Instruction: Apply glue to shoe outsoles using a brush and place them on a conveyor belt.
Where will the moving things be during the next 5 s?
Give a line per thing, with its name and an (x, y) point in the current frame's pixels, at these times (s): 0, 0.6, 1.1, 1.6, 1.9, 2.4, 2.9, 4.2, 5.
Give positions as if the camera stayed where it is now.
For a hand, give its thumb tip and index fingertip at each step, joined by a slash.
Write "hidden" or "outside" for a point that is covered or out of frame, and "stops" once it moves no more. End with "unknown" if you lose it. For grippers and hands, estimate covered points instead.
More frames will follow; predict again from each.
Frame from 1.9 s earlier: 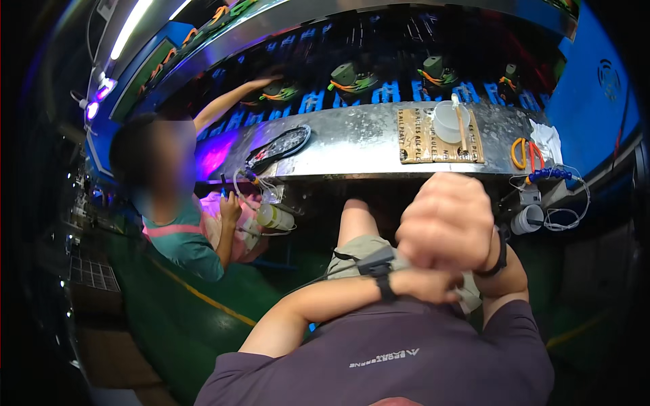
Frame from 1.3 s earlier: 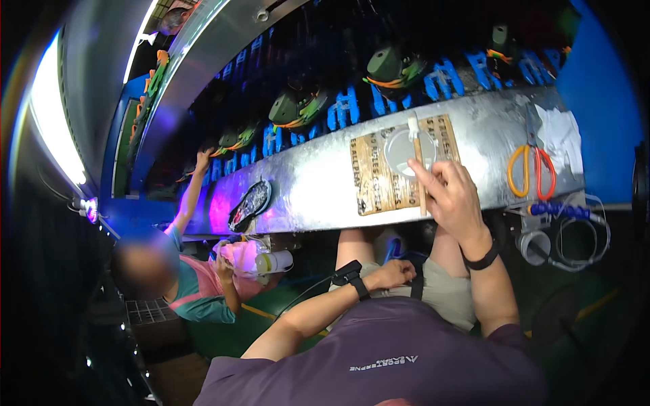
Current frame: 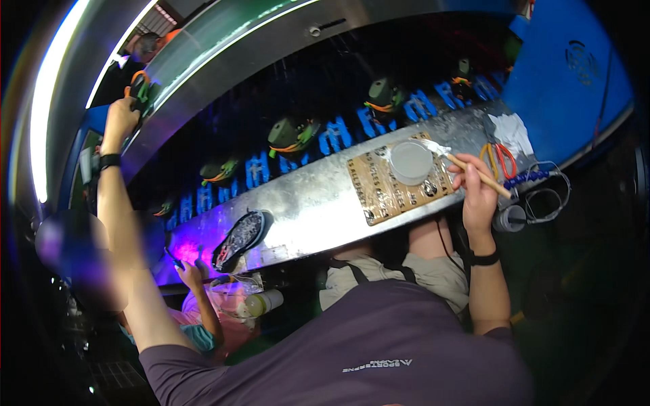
wooden-handled glue brush: (467, 168) (456, 154) (443, 155) (371, 209) (366, 209) (359, 209) (386, 228) (442, 190) (376, 238)
black outsole with orange and green trim: (137, 92) (142, 138) (325, 234) (320, 264) (319, 264) (319, 266) (344, 271) (338, 250) (343, 255)
left hand: (134, 111)/(135, 100) (137, 134)/(142, 124) (298, 226)/(323, 213) (308, 256)/(330, 254) (301, 261)/(315, 248) (318, 283)/(326, 257) (321, 257)/(340, 250) (311, 251)/(315, 224) (309, 260)/(313, 223)
right hand: (469, 167)/(459, 157) (441, 154)/(436, 152) (430, 156)/(428, 155) (365, 214)/(359, 211) (361, 216)/(358, 214) (355, 214)/(352, 211) (376, 233)/(373, 233) (429, 182)/(429, 178) (371, 236)/(363, 235)

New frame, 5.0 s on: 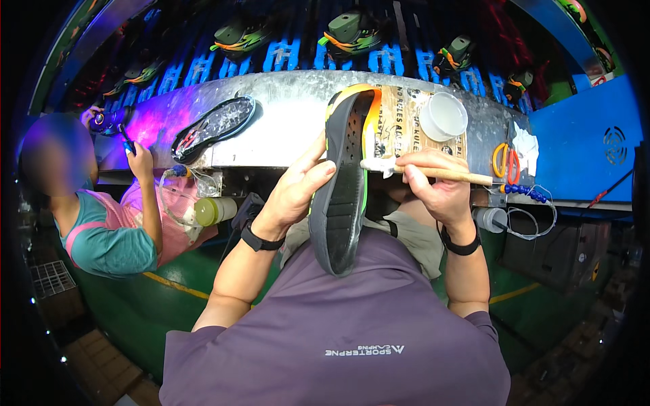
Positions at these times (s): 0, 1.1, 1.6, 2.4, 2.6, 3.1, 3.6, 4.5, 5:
wooden-handled glue brush: (431, 172) (445, 152) (495, 150) (480, 150) (480, 151) (496, 147) (489, 130) (424, 154) (419, 194)
black outsole with orange and green trim: (343, 179) (338, 171) (298, 156) outside outside hidden hidden hidden hidden
black outsole with orange and green trim: hidden hidden hidden outside outside (167, 25) (315, 189) (347, 160) (333, 141)
left hand: (335, 167)/(341, 128) (329, 151)/(348, 132) (276, 177)/(294, 155) unknown
right hand: (409, 168)/(403, 163) (427, 148)/(421, 143) (491, 143)/(493, 131) (478, 144)/(478, 135) (479, 145)/(479, 135) (491, 138)/(489, 129) (475, 121)/(472, 120) (408, 153)/(403, 143) (397, 191)/(393, 186)

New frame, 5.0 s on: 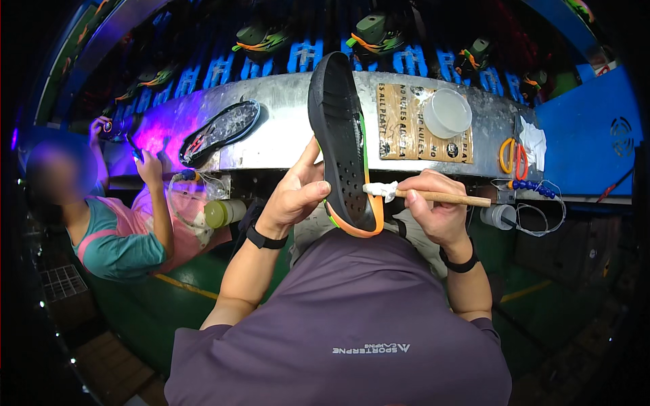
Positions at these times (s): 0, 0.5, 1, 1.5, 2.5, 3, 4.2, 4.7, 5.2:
wooden-handled glue brush: (429, 196) (489, 138) (464, 171) (445, 176) (432, 178) (436, 192) (486, 149) (484, 149) (481, 150)
black outsole with orange and green trim: (344, 145) (337, 139) (332, 118) (348, 123) (346, 126) (327, 112) (351, 129) hidden hidden
left hand: (334, 187)/(335, 129) (323, 176)/(320, 124) (328, 168)/(309, 106) (343, 178)/(329, 104) (336, 179)/(328, 107) (341, 194)/(315, 117) (312, 129)/(365, 138) unknown
right hand: (408, 194)/(404, 188) (475, 130)/(474, 129) (443, 168)/(437, 160) (424, 176)/(417, 169) (415, 176)/(409, 168) (416, 188)/(412, 184) (483, 143)/(483, 133) (479, 141)/(478, 132) (477, 142)/(477, 132)

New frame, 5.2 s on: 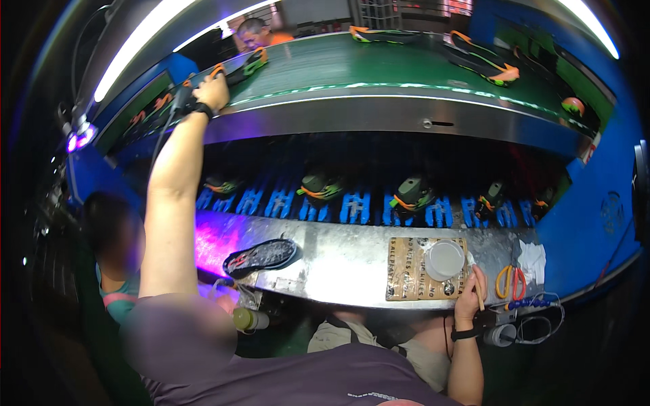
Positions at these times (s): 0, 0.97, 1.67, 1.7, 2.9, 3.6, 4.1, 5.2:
wooden-handled glue brush: (476, 281) (489, 271) (480, 261) (480, 261) (401, 286) (437, 293) (471, 281) (405, 310)
black outsole with orange and green trim: (244, 68) (245, 112) (346, 307) (345, 309) (328, 318) (346, 311) (331, 301) (338, 293)
left hand: (218, 91)/(218, 79) (243, 112)/(241, 101) (327, 294)/(347, 289) (326, 296)/(347, 293) (326, 310)/(341, 309) (333, 296)/(351, 277) (311, 302)/(348, 297) (319, 316)/(342, 276)
right hand: (473, 275)/(473, 267) (484, 264)/(483, 257) (469, 259)/(468, 257) (468, 260)/(467, 258) (387, 289)/(385, 286) (420, 289)/(418, 285) (460, 274)/(460, 271) (388, 307)/(385, 304)

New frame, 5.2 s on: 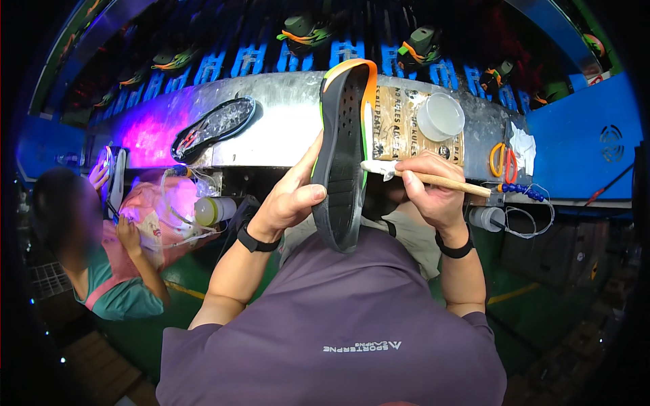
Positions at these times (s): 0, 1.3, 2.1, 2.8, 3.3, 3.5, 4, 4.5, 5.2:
wooden-handled glue brush: (428, 178) (485, 147) (481, 158) (477, 160) (478, 131) (475, 130) (452, 141) (411, 165) (468, 141)
black outsole with orange and green trim: (344, 155) (320, 140) hidden hidden hidden hidden hidden hidden hidden
black outsole with orange and green trim: hidden outside outside outside (275, 172) (303, 193) (325, 167) (338, 158) (323, 139)
left hand: (323, 191)/(337, 133) (284, 140)/(336, 138) unknown
right hand: (405, 173)/(403, 169) (479, 142)/(476, 128) (477, 149)/(479, 140) (472, 150)/(471, 142) (467, 125)/(464, 123) (462, 124)/(460, 124) (436, 137)/(431, 131) (392, 164)/(389, 156) (453, 134)/(453, 130)

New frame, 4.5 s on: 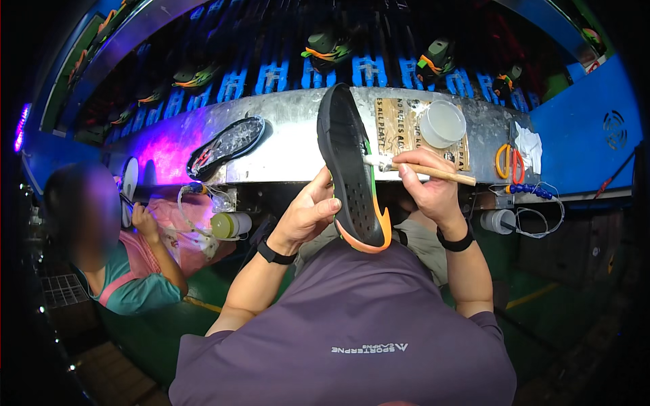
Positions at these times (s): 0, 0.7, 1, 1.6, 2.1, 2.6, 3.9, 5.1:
wooden-handled glue brush: (420, 170) (473, 143) (481, 147) (429, 188) (423, 191) (462, 148) (445, 180) (458, 183)
black outsole with orange and green trim: (352, 167) (338, 150) (341, 144) (342, 139) (351, 147) (346, 153) (352, 137) (348, 215)
left hand: (341, 203)/(346, 159) (338, 197)/(335, 145) (340, 188)/(332, 139) (341, 183)/(329, 128) (345, 189)/(336, 134) (339, 191)/(337, 143) (351, 180)/(340, 122) (364, 193)/(362, 160)
right hand: (402, 169)/(399, 163) (459, 138)/(458, 134) (470, 142)/(470, 140) (408, 193)/(404, 188) (405, 196)/(400, 192) (441, 143)/(437, 139) (422, 181)/(417, 173) (443, 177)/(438, 169)

